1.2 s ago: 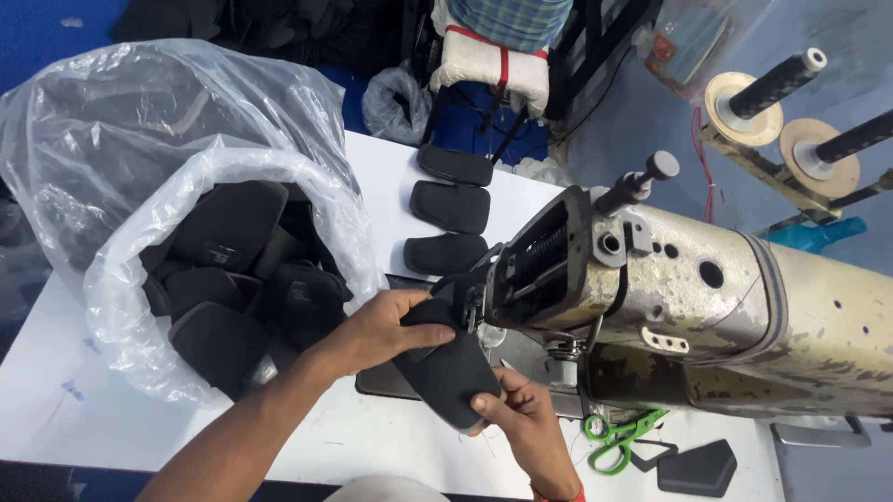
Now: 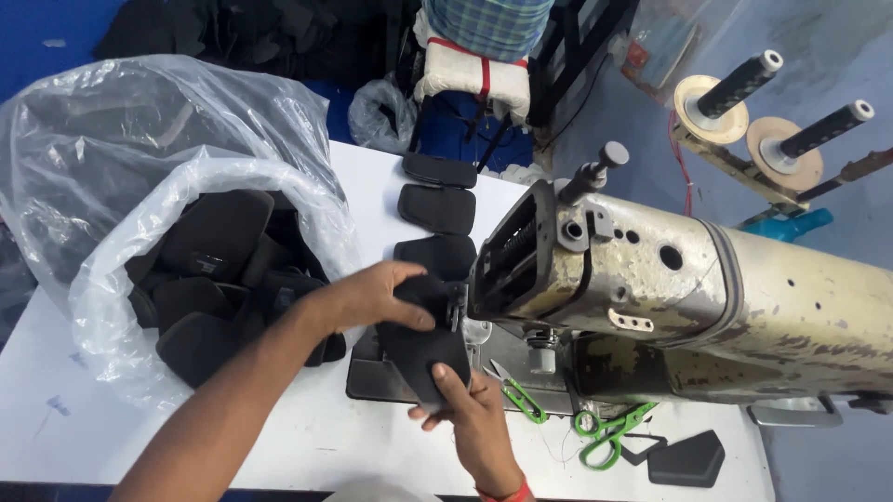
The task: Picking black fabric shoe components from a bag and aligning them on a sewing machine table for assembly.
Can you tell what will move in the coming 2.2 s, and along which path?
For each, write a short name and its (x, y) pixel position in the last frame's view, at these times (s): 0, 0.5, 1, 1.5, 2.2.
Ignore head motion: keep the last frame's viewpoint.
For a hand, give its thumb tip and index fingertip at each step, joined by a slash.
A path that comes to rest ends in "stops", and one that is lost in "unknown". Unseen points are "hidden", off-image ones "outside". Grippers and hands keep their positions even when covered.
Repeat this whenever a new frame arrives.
black padded fabric shoe piece: (426, 344) (427, 295) (400, 310) (409, 355) (418, 320)
left hand: (430, 324)/(434, 285) (435, 282)/(443, 261) (391, 313)/(393, 293) (399, 381)/(408, 374) (415, 346)/(420, 336)
right hand: (441, 365)/(419, 379) (422, 335)/(398, 344) (443, 345)/(422, 361) (448, 362)/(434, 361) (439, 370)/(433, 387)

